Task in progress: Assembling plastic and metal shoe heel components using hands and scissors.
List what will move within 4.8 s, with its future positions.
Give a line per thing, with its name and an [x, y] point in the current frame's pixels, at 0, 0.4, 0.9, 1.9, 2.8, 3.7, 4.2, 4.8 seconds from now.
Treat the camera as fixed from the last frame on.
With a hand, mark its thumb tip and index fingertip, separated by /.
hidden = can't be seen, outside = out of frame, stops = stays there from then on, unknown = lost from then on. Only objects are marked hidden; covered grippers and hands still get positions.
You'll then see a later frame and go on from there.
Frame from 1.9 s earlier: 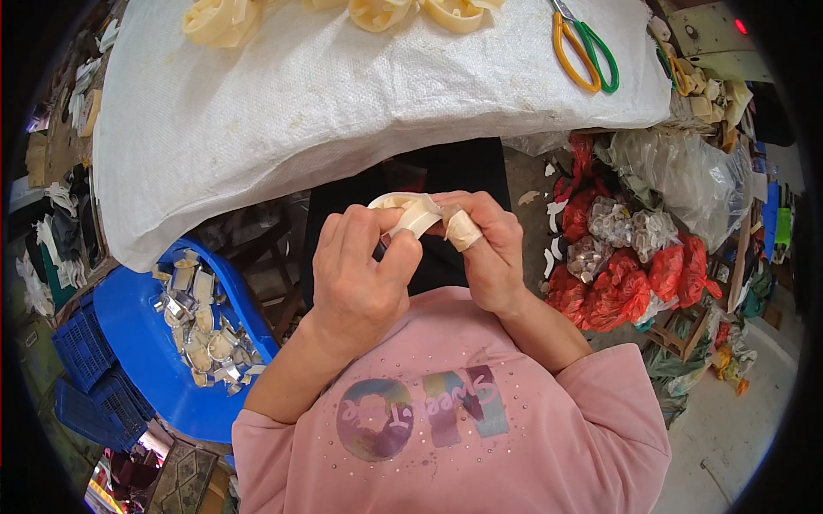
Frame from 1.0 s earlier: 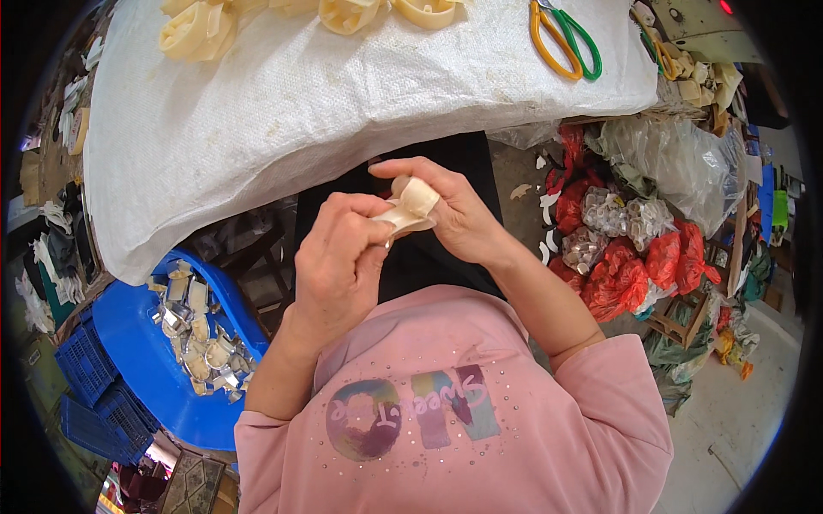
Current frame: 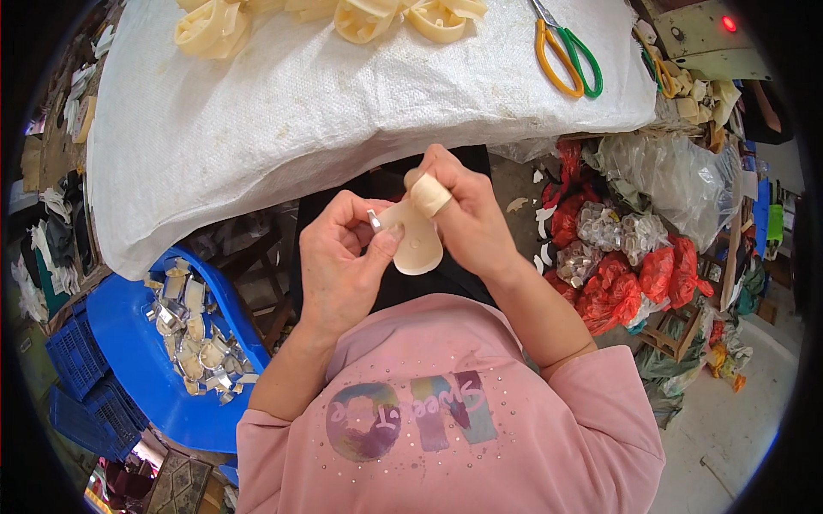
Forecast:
cream plastic heel with silver wrap: [413, 236] [398, 228] [396, 211] [389, 245] [397, 247] [379, 226] [386, 223] [389, 193]
left hand: [398, 226]/[388, 219] [388, 220]/[378, 209] [393, 232]/[380, 230] [365, 205]/[390, 170] [368, 201]/[369, 157] [361, 194]/[372, 179] [396, 251]/[359, 158] [416, 238]/[368, 161]
right hand: [411, 194]/[409, 196] [425, 201]/[414, 177] [431, 207]/[422, 133] [394, 273]/[392, 177] [391, 210]/[369, 204] [393, 223]/[378, 174] [406, 205]/[377, 182] [414, 190]/[407, 145]

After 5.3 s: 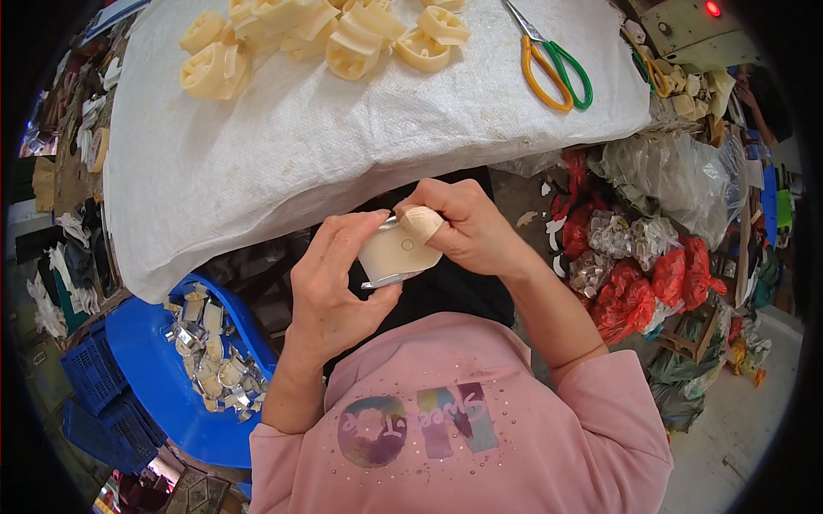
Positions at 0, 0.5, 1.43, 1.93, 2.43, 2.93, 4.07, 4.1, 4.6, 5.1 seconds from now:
cream plastic heel with silver wrap: [397, 252] [399, 243] [390, 224] [395, 222] [417, 239] [423, 257] [400, 259] [400, 259] [400, 258] [392, 242]
left hand: [388, 270]/[383, 217] [411, 252]/[378, 217] [403, 240]/[373, 195] [388, 249]/[379, 204] [394, 258]/[382, 241] [407, 273]/[402, 268] [374, 272]/[382, 275] [374, 271]/[382, 274] [379, 270]/[382, 275] [378, 260]/[373, 262]
right hand: [402, 222]/[403, 216] [412, 204]/[387, 200] [412, 209]/[389, 177] [417, 205]/[389, 172] [415, 194]/[396, 206] [401, 209]/[387, 227] [428, 275]/[420, 254] [428, 275]/[420, 254] [428, 273]/[418, 254] [427, 242]/[403, 212]

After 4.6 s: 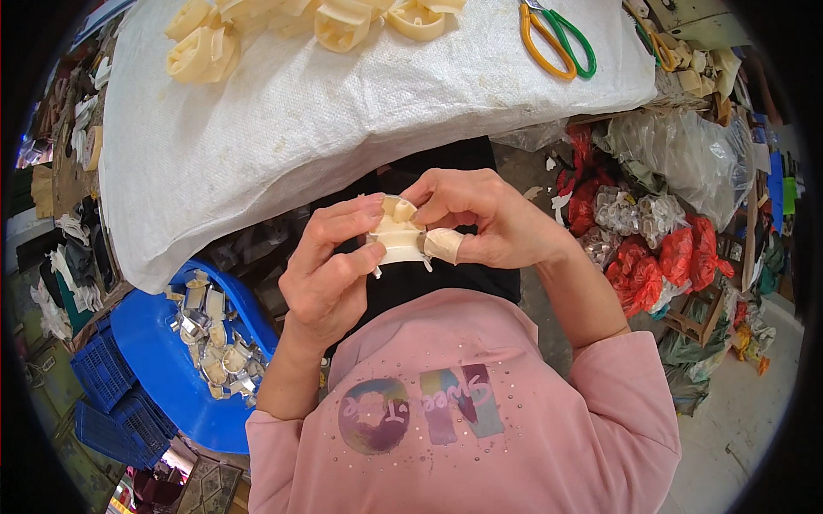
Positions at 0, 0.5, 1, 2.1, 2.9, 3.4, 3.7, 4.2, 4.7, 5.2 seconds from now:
cream plastic heel with silver wrap: [399, 233] [390, 215] [410, 214] [350, 121] [350, 123] [345, 120] [337, 109] [196, 326] hidden hidden
green and orange handled scissors: [549, 26] [549, 26] [549, 26] [534, 16] [456, 40] [460, 37] [535, 33] [587, 15] [578, 20] [582, 22]
left hand: [377, 246]/[380, 250] [376, 235]/[370, 236] [396, 248]/[384, 228] [338, 155]/[338, 131] [350, 157]/[343, 135] [348, 156]/[342, 133] [343, 150]/[328, 129] [211, 324]/[182, 325] [247, 332]/[222, 327] [275, 366]/[254, 359]
right hand: [429, 248]/[418, 228] [427, 214]/[401, 184] [440, 218]/[415, 189] [534, 40]/[544, 9] [420, 55]/[420, 12] [428, 54]/[430, 10] [494, 38]/[504, 1] [600, 32]/[602, 9] [541, 26]/[540, 3] [545, 22]/[546, 8]

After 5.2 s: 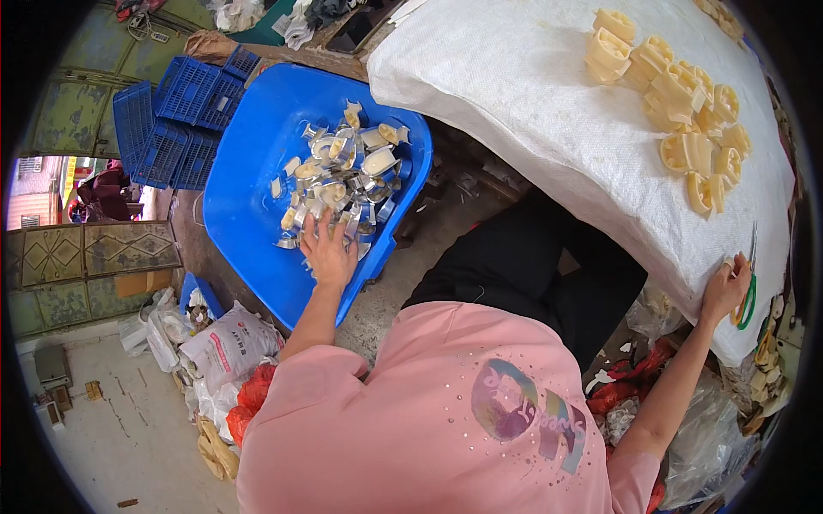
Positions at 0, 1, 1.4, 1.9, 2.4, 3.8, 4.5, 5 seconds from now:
left hand: [351, 245]/[345, 223] [329, 246]/[328, 232] [448, 197]/[459, 183] [692, 277]/[718, 287] [689, 285]/[708, 288] [709, 286]/[694, 284] [705, 294]/[712, 285] [701, 292]/[715, 295]
right hand: [732, 261]/[740, 254] [735, 260]/[740, 255] [734, 262]/[740, 254] [718, 270]/[727, 262] unknown

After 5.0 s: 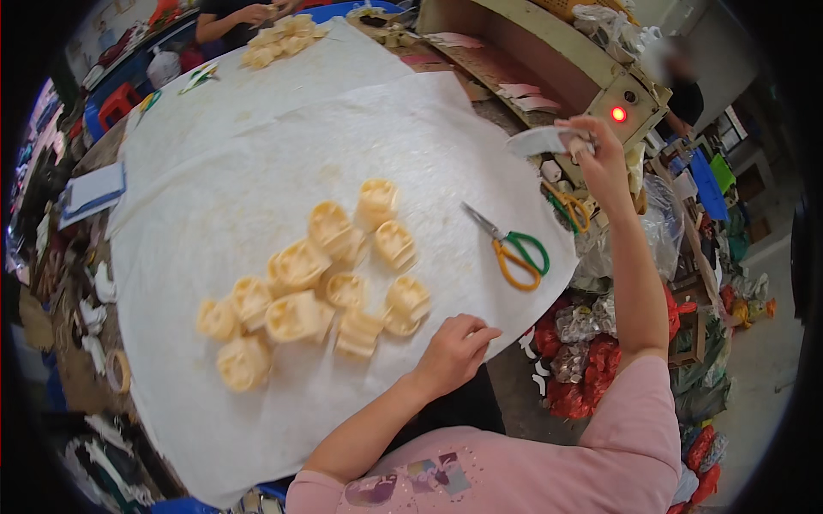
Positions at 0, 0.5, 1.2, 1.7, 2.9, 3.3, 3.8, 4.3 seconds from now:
stack of white curved strips: [544, 140] [355, 420] [307, 428] [305, 430] [317, 424] stops
single white-backed silver strip: hidden hidden hidden hidden [346, 349] [336, 445] [346, 422] [341, 430]
cream plastic heel block: [408, 297] [408, 297] [408, 297] [408, 297] [408, 297] [408, 297] [435, 259] [432, 352]
left hand: [487, 346]/[497, 334] [307, 413]/[333, 386] [281, 435]/[242, 428] [298, 438]/[266, 424] [335, 433]/[331, 430] [341, 435]/[351, 407] [334, 432]/[341, 399] [336, 439]/[344, 410]
right hand: [578, 143]/[572, 121] [419, 413]/[382, 426] [365, 410]/[346, 410] [342, 424]/[329, 417] [368, 358]/[362, 353] [385, 440]/[376, 438] [440, 282]/[431, 254] [450, 354]/[432, 336]

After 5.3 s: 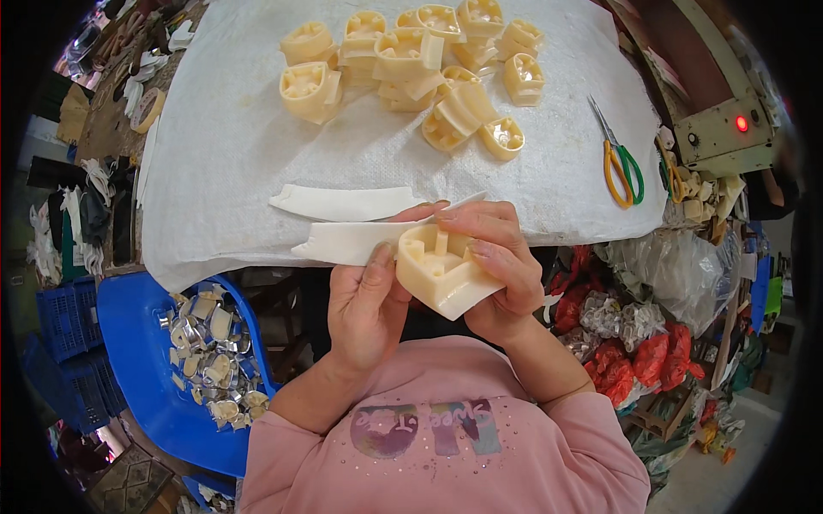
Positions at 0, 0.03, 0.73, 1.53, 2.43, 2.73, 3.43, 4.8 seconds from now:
single white-backed silver strip: [375, 240] [377, 240] [382, 243] [407, 250] [421, 287] [420, 266] [417, 218] [472, 289]
cream plastic heel block: [445, 267] [446, 267] [436, 253] [434, 250] [444, 288] [443, 291] [391, 245] [452, 280]
left hand: [381, 244]/[423, 204] [381, 246]/[423, 205] [376, 254]/[401, 212] [401, 249]/[408, 237] [438, 286]/[422, 277] [431, 271]/[417, 281] [382, 270]/[386, 264] [439, 296]/[432, 299]
right hand: [458, 254]/[468, 251] [458, 254]/[468, 251] [448, 251]/[454, 232] [446, 278]/[426, 259] [454, 296]/[434, 274] [474, 300]/[435, 283] [454, 306]/[460, 237] [467, 275]/[447, 230]

